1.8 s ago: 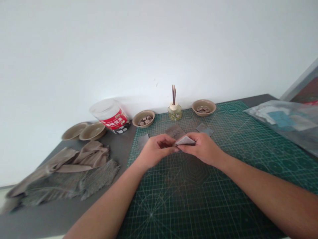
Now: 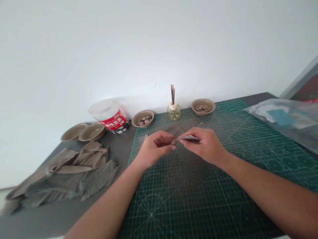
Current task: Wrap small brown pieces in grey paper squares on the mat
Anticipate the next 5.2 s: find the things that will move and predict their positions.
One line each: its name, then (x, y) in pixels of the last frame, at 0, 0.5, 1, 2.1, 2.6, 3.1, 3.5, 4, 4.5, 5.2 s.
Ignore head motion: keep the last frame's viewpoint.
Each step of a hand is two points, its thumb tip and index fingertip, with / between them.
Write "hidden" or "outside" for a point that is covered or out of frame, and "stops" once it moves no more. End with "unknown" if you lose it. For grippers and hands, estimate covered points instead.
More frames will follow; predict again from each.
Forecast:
grey paper square (sandpaper): (189, 138) (188, 139) (187, 142) (186, 140) (186, 141) (188, 137) (188, 137) (188, 136) (187, 135) (179, 141)
left hand: (176, 149)/(173, 142) (177, 147)/(174, 139) (178, 148)/(177, 142) (177, 146)/(176, 142) (177, 147)/(175, 143) (177, 146)/(172, 144) (176, 144)/(173, 144) (176, 145)/(174, 139) (175, 144)/(173, 142) (174, 142)/(171, 142)
right hand: (183, 143)/(179, 141) (182, 142)/(178, 140) (180, 145)/(176, 144) (180, 144)/(177, 144) (180, 144)/(177, 144) (182, 140)/(185, 139) (182, 139)/(185, 139) (183, 139)/(184, 137) (183, 138)/(182, 136) (181, 144)/(170, 137)

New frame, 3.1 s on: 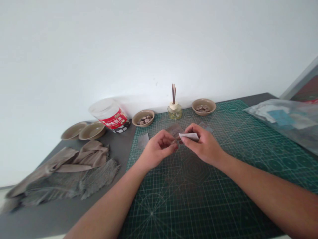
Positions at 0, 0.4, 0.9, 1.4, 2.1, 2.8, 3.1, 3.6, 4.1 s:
grey paper square (sandpaper): (189, 136) (189, 137) (189, 135) (187, 135) (180, 140) hidden hidden hidden hidden
left hand: (178, 145)/(173, 143) (177, 143)/(174, 143) (177, 144)/(174, 138) (176, 144)/(174, 141) (175, 141)/(172, 141) stops
right hand: (183, 140)/(186, 138) (183, 139)/(186, 138) (184, 138)/(185, 137) (184, 138)/(183, 136) (182, 143)/(171, 137) (182, 144)/(168, 136) stops

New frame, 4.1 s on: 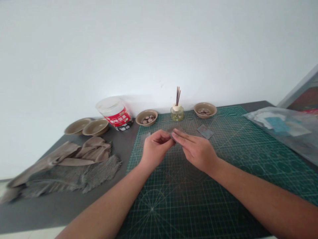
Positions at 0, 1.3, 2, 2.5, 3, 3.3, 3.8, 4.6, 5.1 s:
grey paper square (sandpaper): hidden (178, 139) hidden hidden (175, 140) (176, 139) (176, 140) (178, 152) (174, 152)
small brown piece: hidden (173, 136) hidden hidden hidden hidden hidden (176, 138) (180, 150)
left hand: (176, 139)/(172, 141) (177, 140)/(171, 140) (175, 140)/(173, 140) (176, 141)/(171, 144) (176, 143)/(170, 144) (176, 143)/(170, 144) (176, 142)/(170, 142) (177, 139)/(173, 142) (180, 159)/(179, 146)
right hand: (185, 142)/(172, 133) (184, 143)/(174, 132) (185, 143)/(174, 132) (184, 145)/(173, 135) (185, 144)/(173, 133) (185, 144)/(173, 134) (185, 143)/(172, 133) (181, 146)/(177, 135) (183, 154)/(181, 150)

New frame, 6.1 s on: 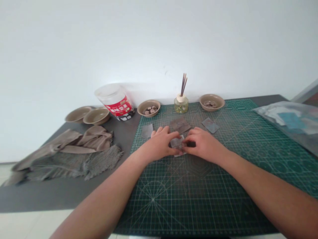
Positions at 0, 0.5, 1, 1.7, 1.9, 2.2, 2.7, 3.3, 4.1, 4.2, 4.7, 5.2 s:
right hand: (181, 149)/(182, 147) (183, 147)/(184, 145) (180, 148)/(182, 145) (183, 146)/(183, 144) (183, 149)/(183, 147) (187, 151)/(186, 149) (185, 149)/(184, 146) (182, 146)/(183, 143) (182, 148)/(182, 144) (183, 149)/(183, 145) (184, 151)/(183, 148) (184, 148)/(183, 145)

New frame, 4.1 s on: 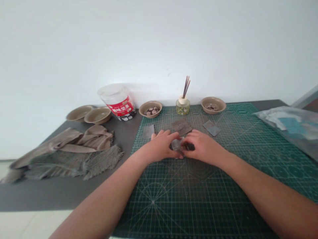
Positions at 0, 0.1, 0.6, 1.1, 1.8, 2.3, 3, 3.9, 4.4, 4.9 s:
grey paper square (sandpaper): (177, 146) (177, 146) (177, 146) (177, 146) (177, 146) (177, 146) (177, 146) (179, 158) (191, 132) (186, 145)
small brown piece: (181, 146) (185, 145) (183, 149) (185, 147) (181, 140) (180, 146) (176, 130) (173, 127) (168, 125) (172, 126)
left hand: (184, 159)/(181, 141) (184, 158)/(181, 141) (183, 159)/(181, 141) (183, 159)/(181, 141) (183, 159)/(180, 141) (183, 159)/(180, 141) (175, 132)/(176, 130) (174, 131)/(173, 130) (171, 127)/(169, 126) (173, 128)/(173, 128)
right hand: (183, 150)/(183, 147) (184, 151)/(185, 148) (185, 153)/(184, 150) (185, 150)/(185, 147) (182, 147)/(182, 144) (184, 149)/(183, 145) (180, 148)/(179, 133) (180, 170)/(179, 150) (188, 145)/(187, 129) (187, 147)/(187, 148)

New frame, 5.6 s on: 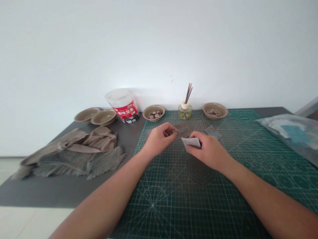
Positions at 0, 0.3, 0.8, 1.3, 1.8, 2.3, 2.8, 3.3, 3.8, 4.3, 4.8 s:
small brown piece: (175, 131) (178, 135) (183, 140) (183, 140) (183, 143) stops
left hand: (176, 134)/(176, 133) (180, 137)/(175, 138) (186, 146)/(183, 140) (186, 147)/(184, 142) (186, 150)/(186, 143) (186, 150)/(187, 143) (187, 149)/(184, 144) (188, 149)/(185, 143) stops
right hand: (189, 147)/(192, 147) (191, 141)/(190, 141) (188, 143)/(188, 142) (188, 144)/(185, 144) (188, 147)/(184, 146) (188, 148)/(185, 148) (189, 147)/(185, 146) (189, 147)/(185, 146) (190, 148)/(185, 148) (190, 148)/(187, 148) (190, 148)/(187, 149)

